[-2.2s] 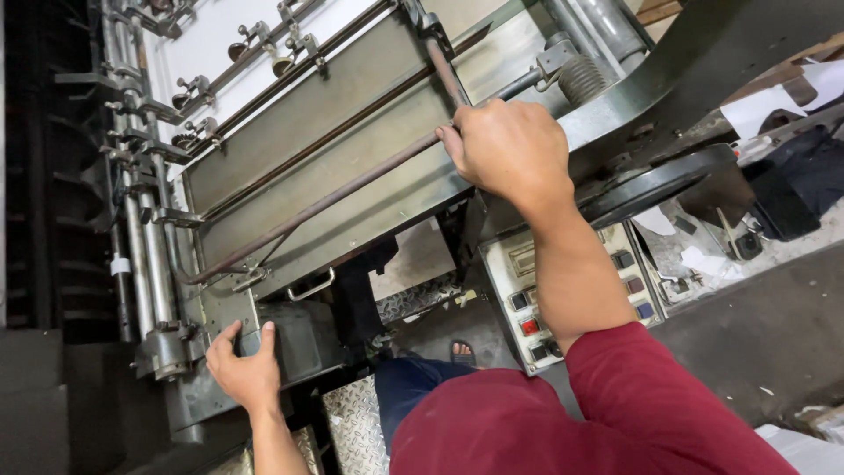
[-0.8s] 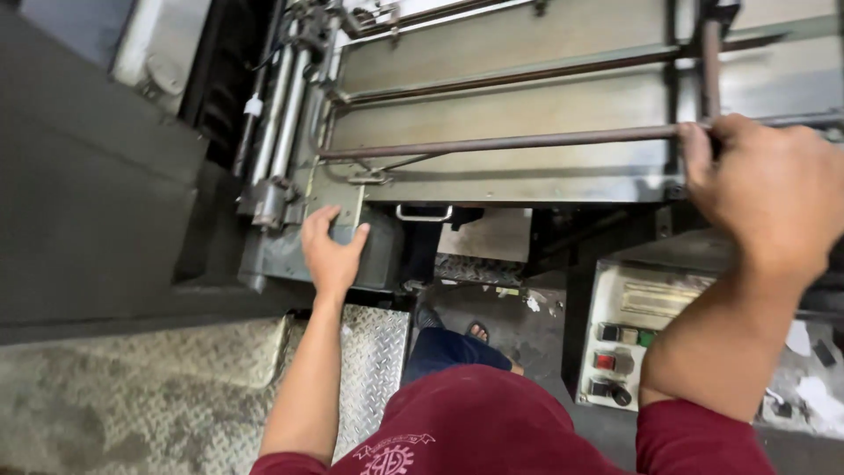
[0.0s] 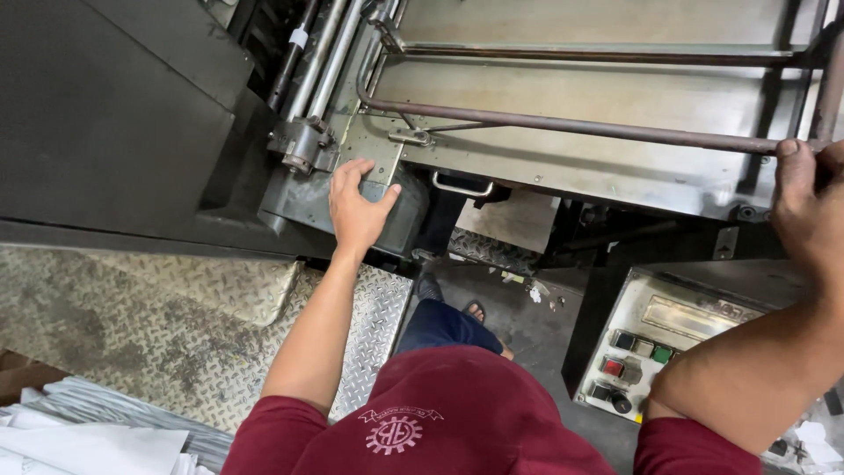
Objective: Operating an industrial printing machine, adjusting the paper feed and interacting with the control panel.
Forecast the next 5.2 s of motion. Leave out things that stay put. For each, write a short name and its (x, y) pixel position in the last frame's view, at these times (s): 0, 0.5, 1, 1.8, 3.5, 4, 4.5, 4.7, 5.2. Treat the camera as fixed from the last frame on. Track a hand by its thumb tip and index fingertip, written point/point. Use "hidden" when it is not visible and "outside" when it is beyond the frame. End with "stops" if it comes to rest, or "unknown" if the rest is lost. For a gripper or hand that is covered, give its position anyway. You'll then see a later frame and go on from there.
right hand: (796, 157)/(798, 178) (799, 157)/(796, 175) (804, 160)/(807, 145) (795, 147)/(788, 158) unknown

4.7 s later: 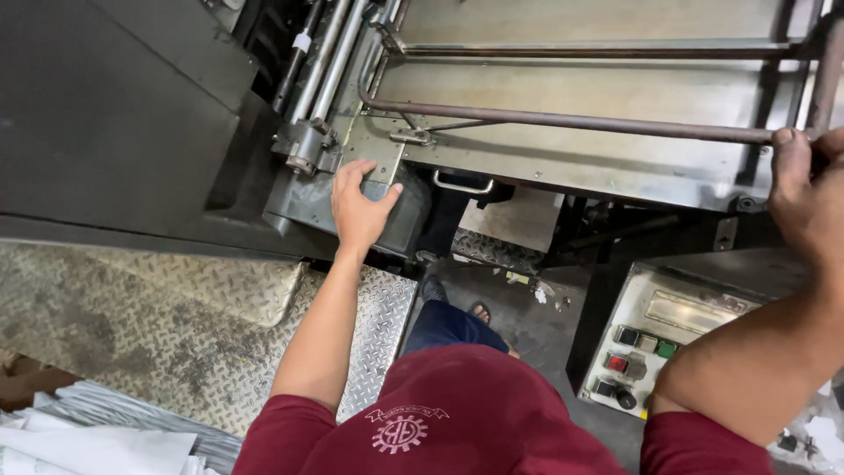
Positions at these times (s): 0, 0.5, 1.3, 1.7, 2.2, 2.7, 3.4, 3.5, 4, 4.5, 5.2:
right hand: (794, 152)/(800, 168) (794, 143)/(805, 158) (818, 123)/outside (787, 136)/(800, 152) (779, 139)/(787, 159) (779, 150)/(790, 166) (776, 142)/(785, 157) stops

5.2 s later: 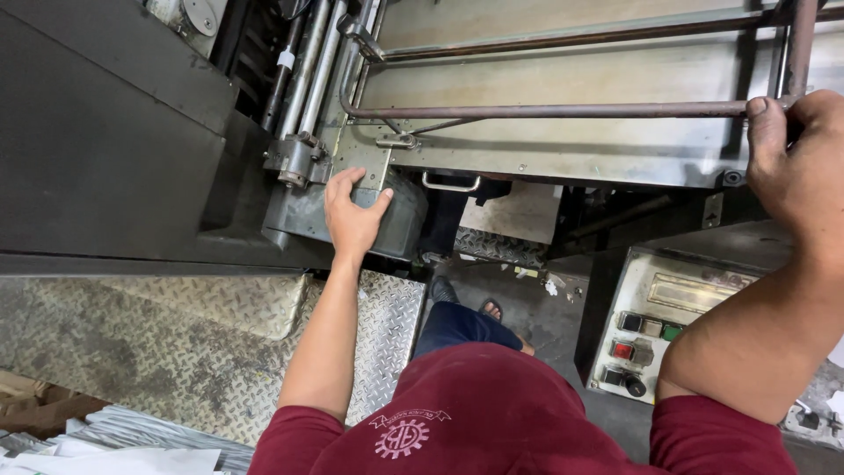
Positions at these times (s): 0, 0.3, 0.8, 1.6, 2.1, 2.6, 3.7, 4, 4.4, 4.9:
right hand: (767, 120)/(778, 136) (767, 120)/(779, 137) (768, 122)/(781, 137) (759, 111)/(771, 136) (761, 114)/(773, 134) (759, 111)/(770, 130) (756, 106)/(767, 131) (755, 106)/(767, 131) (759, 112)/(770, 131) (758, 113)/(768, 132)

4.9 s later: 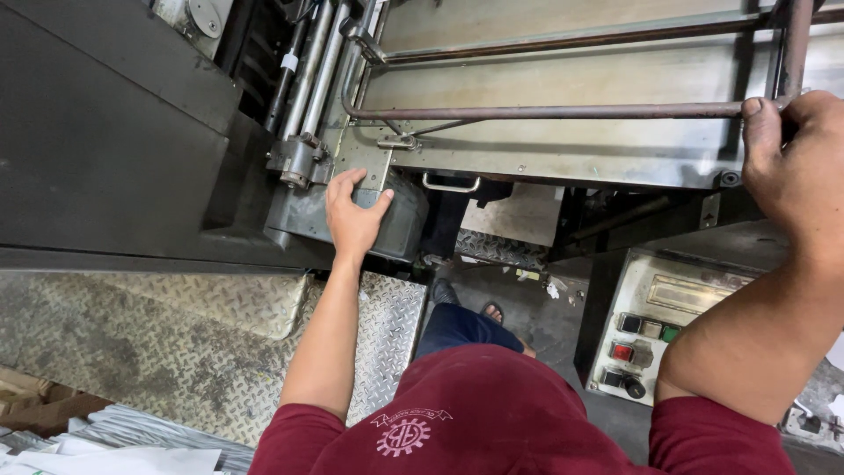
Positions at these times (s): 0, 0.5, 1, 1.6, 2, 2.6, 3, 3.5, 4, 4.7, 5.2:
right hand: (758, 116)/(768, 135) (762, 116)/(772, 132) (764, 119)/(773, 133) (783, 108)/(809, 126) (798, 107)/(829, 123) (796, 113)/(822, 134) (789, 108)/(822, 122) (778, 109)/(811, 124) (769, 112)/(785, 122) stops

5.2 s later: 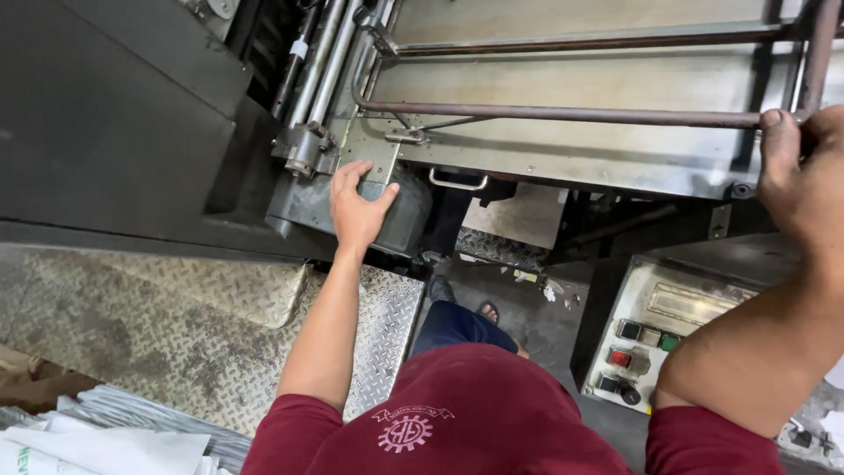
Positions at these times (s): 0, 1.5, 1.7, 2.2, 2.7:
left hand: (393, 188)/(369, 166) (392, 191)/(368, 169) (391, 190)/(368, 169) (380, 195)/(352, 176) (392, 198)/(369, 177)
right hand: (779, 127)/(791, 140) (785, 127)/(785, 128) (786, 127)/(784, 128) (662, 43)/(671, 52) unknown

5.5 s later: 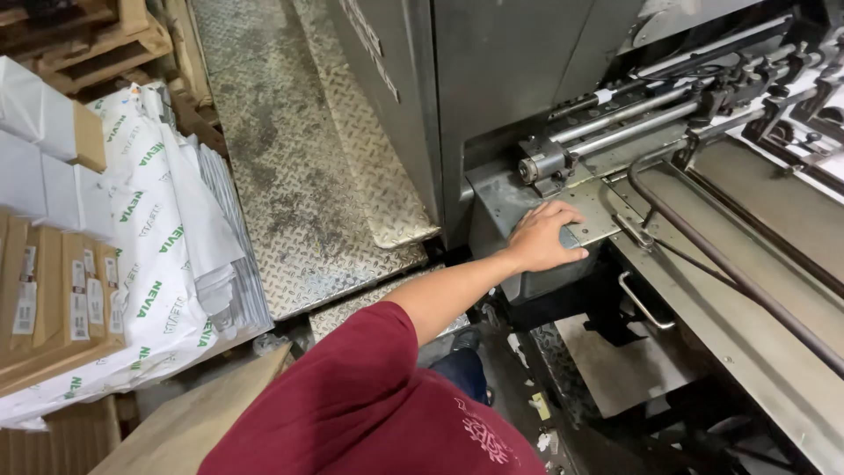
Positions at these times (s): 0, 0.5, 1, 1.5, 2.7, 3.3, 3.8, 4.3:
left hand: (582, 253)/(581, 221) (584, 253)/(584, 220) (592, 250)/(587, 217) (582, 255)/(586, 224) (577, 254)/(582, 223) (564, 251)/(566, 218) unknown

